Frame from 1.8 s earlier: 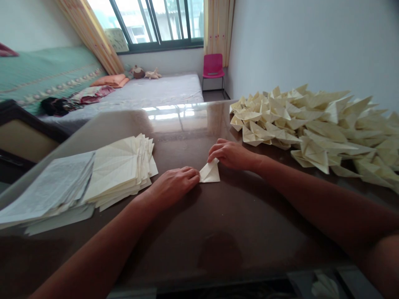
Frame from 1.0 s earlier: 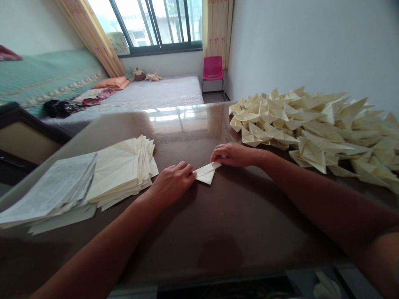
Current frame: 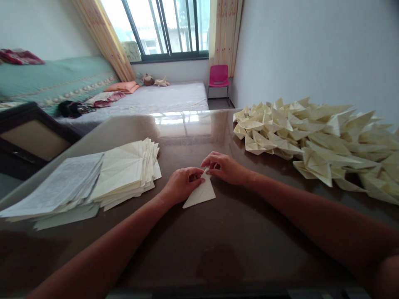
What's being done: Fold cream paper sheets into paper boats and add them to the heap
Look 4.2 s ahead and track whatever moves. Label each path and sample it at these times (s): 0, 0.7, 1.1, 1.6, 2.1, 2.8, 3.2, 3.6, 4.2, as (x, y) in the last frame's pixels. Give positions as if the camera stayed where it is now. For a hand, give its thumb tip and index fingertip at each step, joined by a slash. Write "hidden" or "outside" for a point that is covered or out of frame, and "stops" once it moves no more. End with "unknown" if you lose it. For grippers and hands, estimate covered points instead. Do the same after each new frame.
folded cream paper sheet: (202, 191) (204, 185) (204, 185) (204, 186) (203, 187) (204, 190) (207, 192) (211, 185) (212, 183)
left hand: (203, 180)/(204, 175) (200, 174)/(202, 168) (200, 174)/(202, 168) (201, 175)/(203, 168) (202, 175)/(204, 169) (204, 176)/(206, 172) (204, 174)/(204, 172) (203, 170)/(199, 170) (202, 170)/(198, 165)

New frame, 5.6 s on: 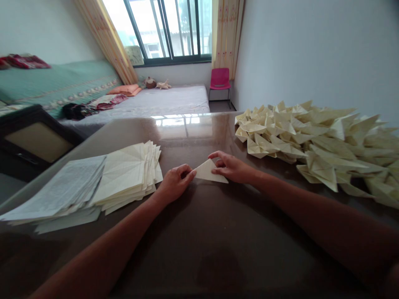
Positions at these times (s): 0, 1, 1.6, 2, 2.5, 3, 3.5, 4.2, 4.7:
folded cream paper sheet: (209, 171) (204, 167) (210, 179) (207, 178) (203, 176) (206, 179) (209, 182) stops
left hand: (197, 173)/(192, 180) (194, 169)/(190, 181) (202, 178)/(194, 190) (205, 179)/(201, 177) (203, 180)/(204, 168) (195, 178)/(198, 168) (197, 181)/(201, 178) (200, 187)/(203, 189) (201, 193)/(212, 186)
right hand: (213, 172)/(209, 160) (214, 168)/(217, 164) (209, 196)/(198, 169) (205, 192)/(198, 171) (204, 180)/(200, 166) (212, 175)/(207, 165) (215, 175)/(211, 173) (224, 181)/(217, 182) (225, 181)/(216, 183)

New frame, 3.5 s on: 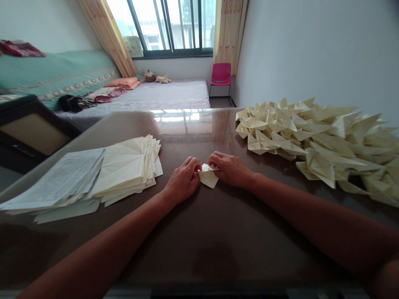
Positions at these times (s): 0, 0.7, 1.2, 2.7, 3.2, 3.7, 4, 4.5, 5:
left hand: (196, 175)/(201, 172) (199, 181)/(203, 183) (201, 187)/(212, 181) (204, 182)/(206, 182) (199, 170)/(202, 164) (201, 171)/(206, 168) (201, 177)/(209, 170) (195, 183)/(204, 175) (198, 182)/(205, 179)
right hand: (215, 169)/(211, 167) (223, 175)/(217, 177) (225, 176)/(216, 178) (220, 177)/(214, 176) (213, 167)/(213, 168) (213, 168)/(213, 168) (214, 169)/(213, 171) (224, 179)/(221, 180) (211, 173)/(217, 169)

